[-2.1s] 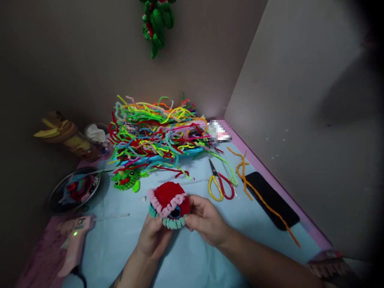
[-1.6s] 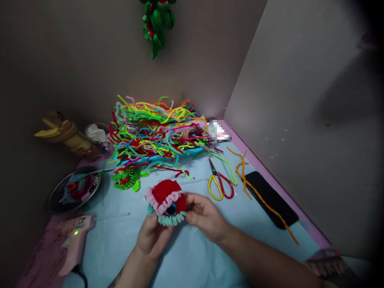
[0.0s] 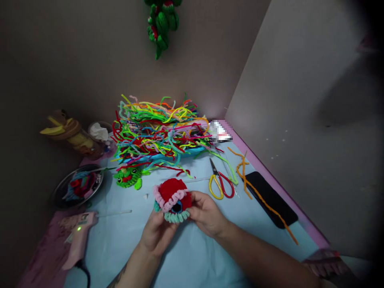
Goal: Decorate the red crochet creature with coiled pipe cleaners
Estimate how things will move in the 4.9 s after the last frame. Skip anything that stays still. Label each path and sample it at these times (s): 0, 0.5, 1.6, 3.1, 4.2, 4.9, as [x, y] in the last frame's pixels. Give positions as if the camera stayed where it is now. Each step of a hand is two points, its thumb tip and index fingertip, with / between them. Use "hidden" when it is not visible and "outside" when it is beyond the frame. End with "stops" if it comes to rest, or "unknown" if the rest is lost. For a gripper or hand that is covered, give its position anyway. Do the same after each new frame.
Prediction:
left hand: [164, 211]/[168, 190] [164, 209]/[170, 189] [178, 211]/[175, 193] [171, 205]/[173, 194] [179, 205]/[177, 195] [174, 207]/[174, 196]
right hand: [188, 213]/[186, 207] [185, 207]/[186, 205] [185, 204]/[181, 200] [186, 207]/[181, 204] [184, 207]/[179, 206] [184, 207]/[177, 201]

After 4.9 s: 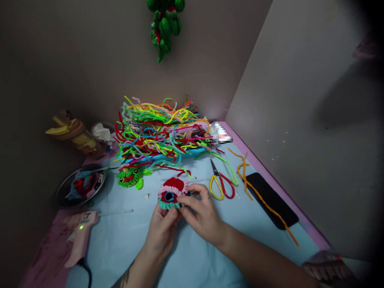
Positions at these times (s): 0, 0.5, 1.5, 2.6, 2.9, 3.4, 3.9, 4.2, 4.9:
red crochet creature: [173, 194] [174, 192] [171, 192] [168, 170] [165, 171] [180, 192] [176, 191] [176, 192] [172, 189]
left hand: [176, 206]/[175, 196] [175, 205]/[174, 191] [165, 201]/[167, 192] [169, 201]/[166, 193] [166, 198]/[165, 193] [157, 194]/[165, 189] [172, 200]/[169, 193] [170, 204]/[164, 196] [174, 207]/[160, 171]
right hand: [185, 206]/[178, 201] [187, 204]/[183, 200] [187, 199]/[190, 185] [190, 194]/[190, 183] [176, 188]/[168, 176] [188, 177]/[180, 182] [190, 183]/[190, 169] [179, 207]/[180, 175] [189, 178]/[187, 178]

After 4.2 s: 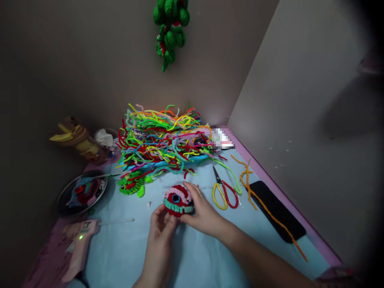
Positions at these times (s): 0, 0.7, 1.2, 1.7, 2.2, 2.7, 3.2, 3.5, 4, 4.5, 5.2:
orange pipe cleaner: [248, 179] [248, 179] [248, 179] [248, 179] [247, 168] [224, 160] [154, 166] [167, 175] [174, 177] [172, 169] [174, 175]
thin metal rod: [203, 187] hidden hidden [194, 174] [189, 172] [180, 169] [165, 164] hidden hidden hidden hidden
left hand: [173, 214]/[167, 204] [177, 216]/[163, 178] [183, 216]/[166, 181] [177, 211]/[162, 183] [173, 207]/[158, 182] [173, 209]/[174, 197] [156, 171]/[161, 173] [166, 180]/[169, 187] [171, 181]/[174, 181] [173, 175]/[173, 182] [169, 173]/[173, 185]
right hand: [182, 217]/[183, 183] [192, 186]/[190, 185] [202, 184]/[198, 184] [192, 179]/[193, 174] [242, 174]/[249, 169] [230, 178]/[229, 165] [174, 167]/[169, 163] [172, 175]/[165, 175] [180, 174]/[178, 180] [170, 168]/[174, 168] [183, 174]/[175, 176]

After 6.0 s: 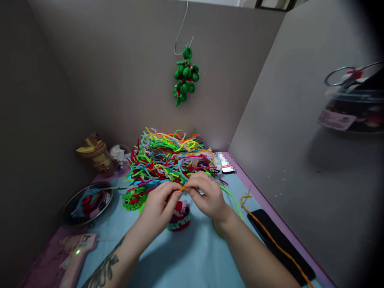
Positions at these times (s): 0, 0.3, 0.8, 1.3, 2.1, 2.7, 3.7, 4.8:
orange pipe cleaner: [183, 189] [184, 188] [182, 184] [183, 189] [179, 186] [180, 187] [168, 216] [172, 218]
thin metal rod: hidden hidden hidden hidden [182, 184] [175, 188] hidden hidden
left hand: [180, 191]/[184, 194] [180, 193]/[181, 191] [175, 187]/[180, 188] [179, 192]/[179, 196] [177, 189]/[174, 196] [177, 190]/[175, 194] [178, 191]/[174, 198] [179, 193]/[172, 199]

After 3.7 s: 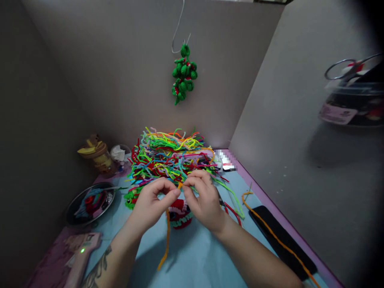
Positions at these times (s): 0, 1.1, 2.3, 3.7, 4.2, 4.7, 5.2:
orange pipe cleaner: [169, 214] [173, 217] [174, 218] [181, 195] [182, 187] [178, 183] [181, 186]

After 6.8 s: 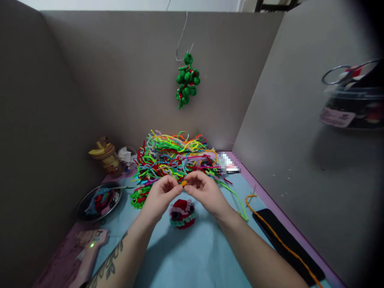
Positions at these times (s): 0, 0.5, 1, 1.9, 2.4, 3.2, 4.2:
orange pipe cleaner: [184, 184] [185, 188] [185, 183] [185, 188] [185, 194] [184, 191] [183, 186]
left hand: [184, 186]/[176, 189] [185, 189]/[179, 191] [182, 187]/[178, 191] [182, 190]/[180, 193] [182, 193]/[188, 191] [182, 192]/[183, 192] [180, 187]/[183, 188]
right hand: [183, 187]/[185, 180] [185, 182]/[188, 189] [186, 180]/[188, 180] [185, 186]/[188, 191] [185, 192]/[185, 196] [183, 189]/[187, 196] [183, 186]/[188, 188]

